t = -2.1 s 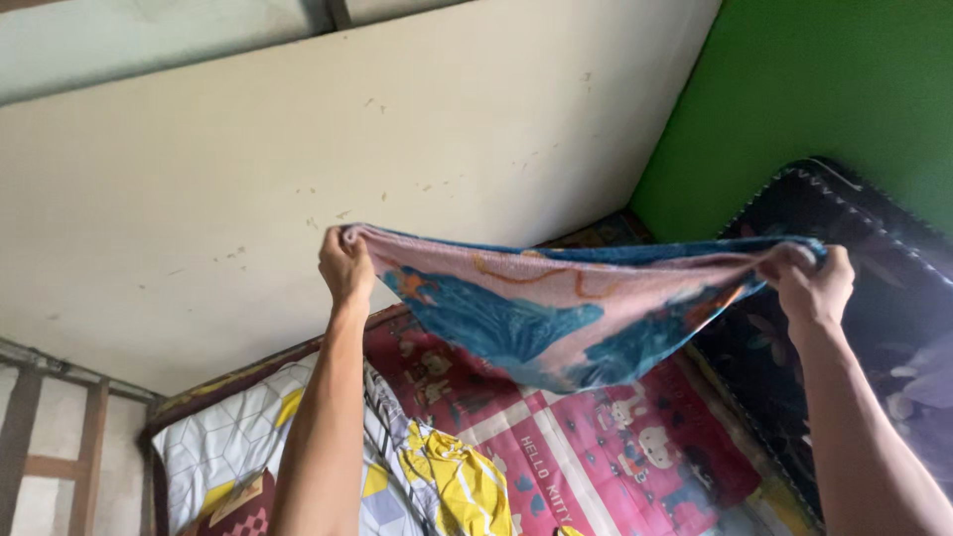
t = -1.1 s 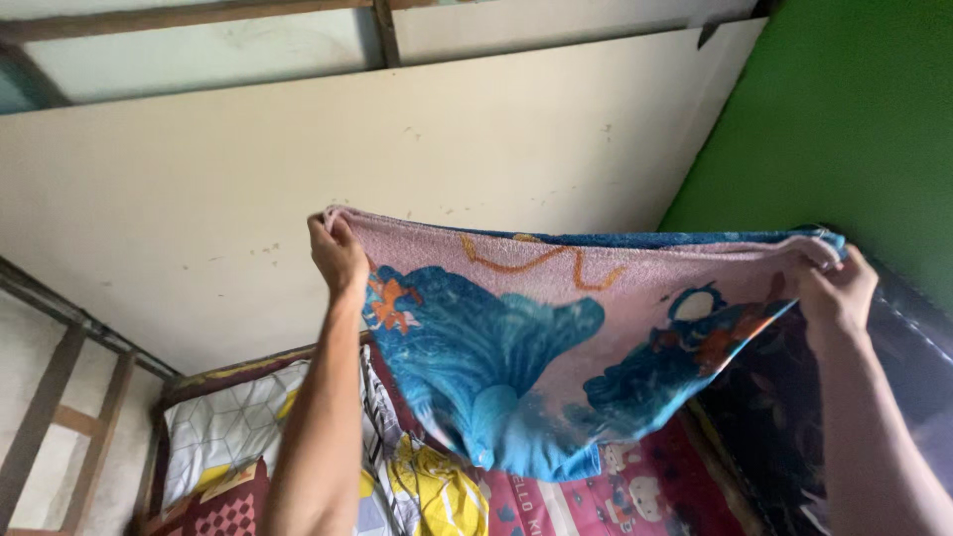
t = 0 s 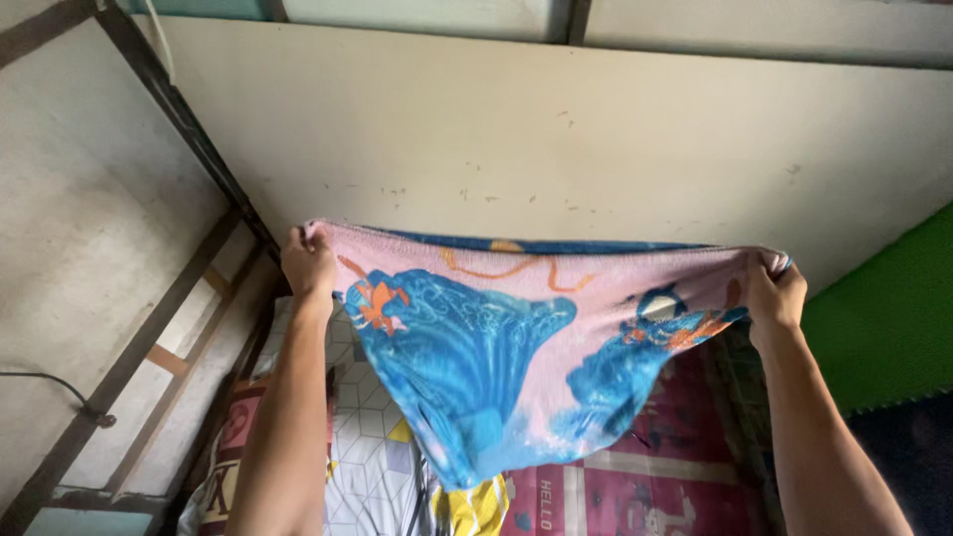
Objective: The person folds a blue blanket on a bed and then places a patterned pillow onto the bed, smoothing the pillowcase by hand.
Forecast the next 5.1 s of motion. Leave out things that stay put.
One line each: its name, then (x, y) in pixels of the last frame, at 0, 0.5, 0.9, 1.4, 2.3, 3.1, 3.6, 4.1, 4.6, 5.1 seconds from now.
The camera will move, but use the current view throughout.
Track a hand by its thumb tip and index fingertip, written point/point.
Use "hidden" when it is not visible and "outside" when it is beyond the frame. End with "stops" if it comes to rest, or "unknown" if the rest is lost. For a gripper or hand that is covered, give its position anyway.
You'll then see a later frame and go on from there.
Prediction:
blue and pink blanket: (521, 345) (500, 322) (498, 335) (504, 351) (464, 356) (433, 393) (506, 447) outside outside outside
left hand: (321, 232)/(317, 237) (283, 233)/(277, 232) (345, 240)/(347, 239) (490, 248)/(483, 255) (473, 270)/(469, 253) (452, 288)/(461, 303) (529, 338)/(531, 350) (672, 409)/(691, 389) (810, 493)/(811, 454) (889, 480)/(888, 442)
right hand: (753, 256)/(757, 262) (728, 236)/(726, 235) (669, 262)/(665, 254) (542, 263)/(535, 255) (510, 297)/(492, 268) (499, 365)/(494, 303) (576, 509)/(592, 466) outside outside outside

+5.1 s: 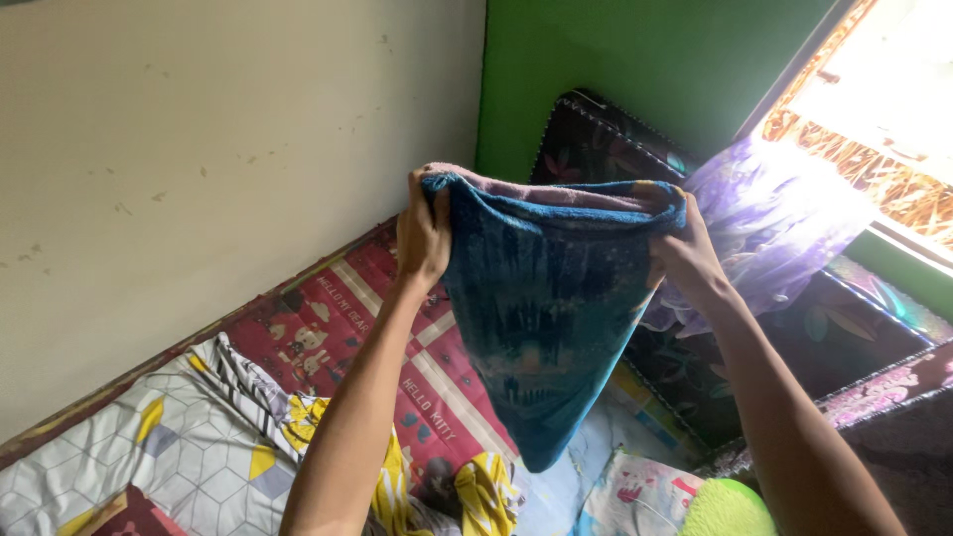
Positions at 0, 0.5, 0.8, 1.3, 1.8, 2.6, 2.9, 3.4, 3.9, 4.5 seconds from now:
blue and pink blanket: (545, 298) (509, 279) (492, 225) (481, 220) (392, 281) (381, 355) (385, 323) (373, 281) (375, 289) (421, 291)
left hand: (442, 185)/(435, 168) (447, 268)/(450, 265) (394, 203)/(393, 183) (409, 224)/(413, 218) (324, 204)/(326, 198) (237, 338)/(280, 334) (282, 305)/(268, 297) (269, 260)/(274, 253) (282, 247)/(217, 229) (337, 275)/(279, 243)
right hand: (656, 241)/(654, 196) (572, 211)/(568, 187) (584, 158)/(576, 146) (556, 105)/(549, 100) (472, 232)/(441, 246) (386, 273)/(392, 233) (420, 222)/(420, 188) (426, 234)/(440, 173) (429, 232)/(442, 180) (459, 208)/(463, 173)

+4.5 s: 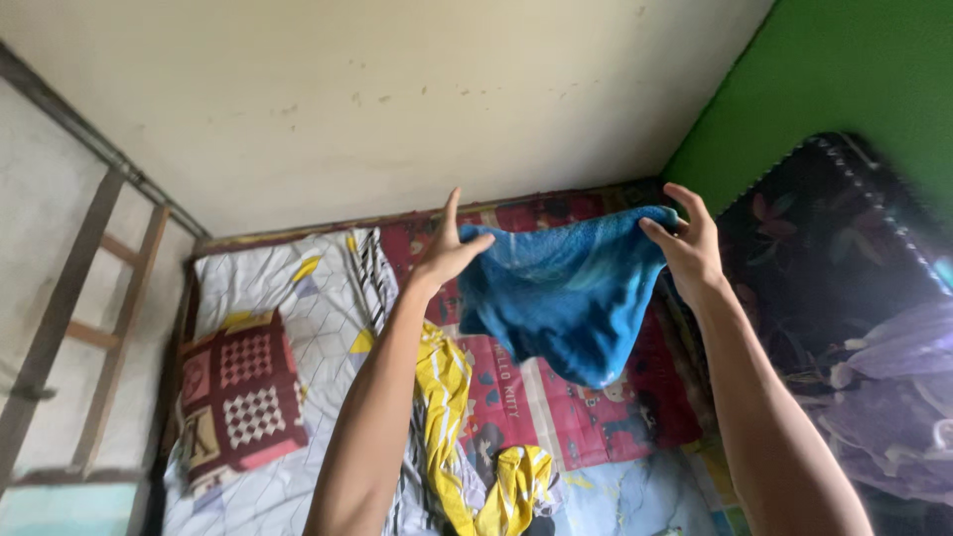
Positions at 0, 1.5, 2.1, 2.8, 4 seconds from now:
blue and pink blanket: (563, 290) (613, 274) (637, 341) (917, 462) outside
left hand: (491, 241)/(452, 189) (553, 186)/(542, 155) (593, 278)/(599, 262) (862, 347)/(863, 325) outside
right hand: (645, 223)/(667, 186) (767, 244)/(791, 238) (729, 338)/(743, 330) outside outside

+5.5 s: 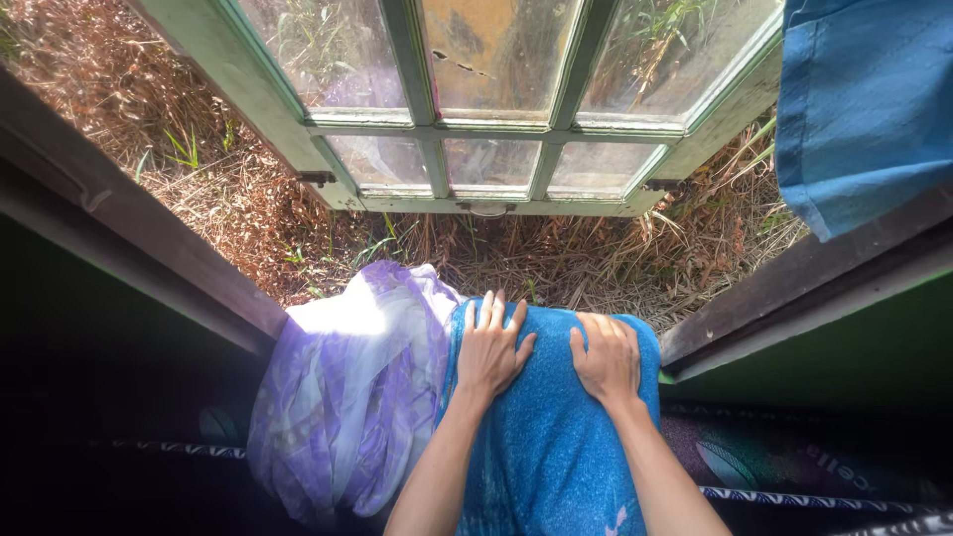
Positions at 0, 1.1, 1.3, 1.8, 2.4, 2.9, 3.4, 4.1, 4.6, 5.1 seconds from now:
blue and pink blanket: (551, 417) (528, 399) (499, 463) (499, 463) (499, 463) (499, 463) (499, 463) hidden hidden hidden
left hand: (535, 336)/(521, 299) (498, 460)/(502, 396) (488, 468)/(490, 409) (346, 515)/(335, 464) outside outside outside unknown
right hand: (574, 328)/(581, 311) (555, 419)/(566, 377) (550, 429)/(563, 386) (467, 474)/(477, 420) outside outside outside outside unknown

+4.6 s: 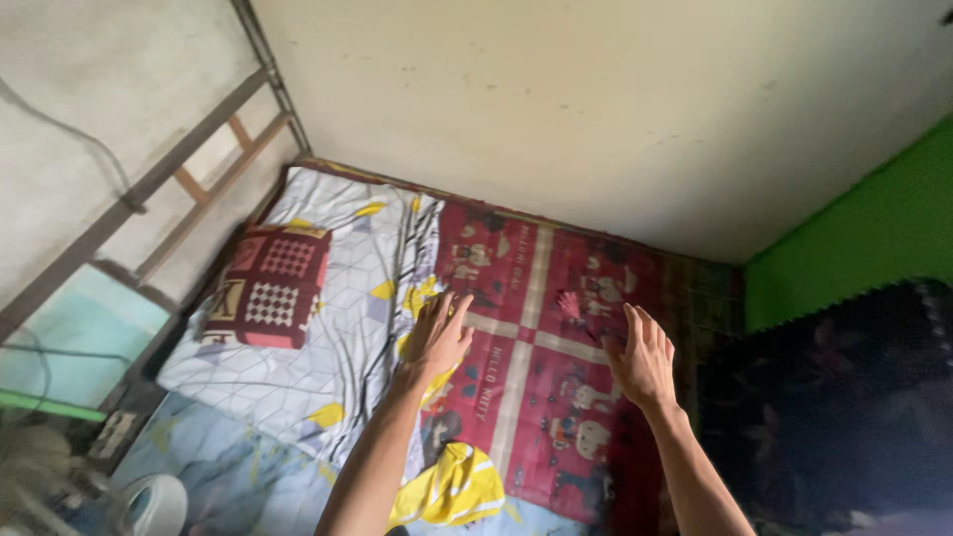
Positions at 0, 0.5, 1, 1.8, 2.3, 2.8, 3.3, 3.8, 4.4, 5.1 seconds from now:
maroon patterned pillow: (268, 286) (268, 286) (268, 286) (268, 286) (268, 286) (268, 286) (268, 286) (268, 286) (267, 289) (284, 311)
left hand: (470, 330)/(467, 295) (358, 310)/(350, 277) (307, 298)/(295, 267) (261, 252)/(246, 223) (196, 259)/(183, 231) (209, 262)/(198, 234) (249, 275)/(238, 252) (276, 329)/(262, 315) (280, 319)/(253, 310) (296, 331)/(289, 331)
right hand: (606, 343)/(629, 305) (488, 303)/(504, 266) (426, 271)/(439, 232) (387, 230)/(399, 193) (324, 238)/(333, 201) (327, 237)/(334, 206) (322, 262)/(322, 233) (322, 328)/(327, 304) (326, 347)/(326, 316) (364, 360)/(359, 340)

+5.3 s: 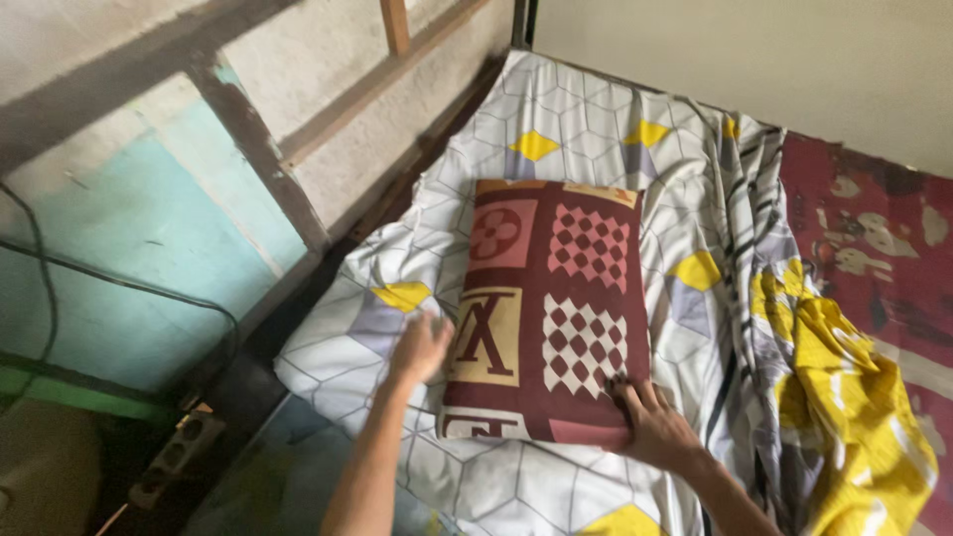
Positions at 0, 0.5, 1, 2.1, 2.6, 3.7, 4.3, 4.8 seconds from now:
maroon patterned pillow: (545, 310) (532, 310) (529, 308) (531, 294) (551, 317) (557, 268) (558, 279) (572, 255)
left hand: (451, 318)/(430, 309) (499, 312)/(451, 294) (501, 208)/(474, 165) (495, 301)/(466, 276) (506, 298)/(479, 287) (593, 266)/(576, 202) (578, 242)/(562, 196) (474, 216)/(449, 219)
right hand: (611, 449)/(612, 385) (590, 455)/(591, 381) (597, 445)/(596, 377) (539, 299)/(555, 267) (544, 333)/(577, 297) (802, 180)/(850, 123) (611, 233)/(618, 210) (602, 205)/(612, 164)

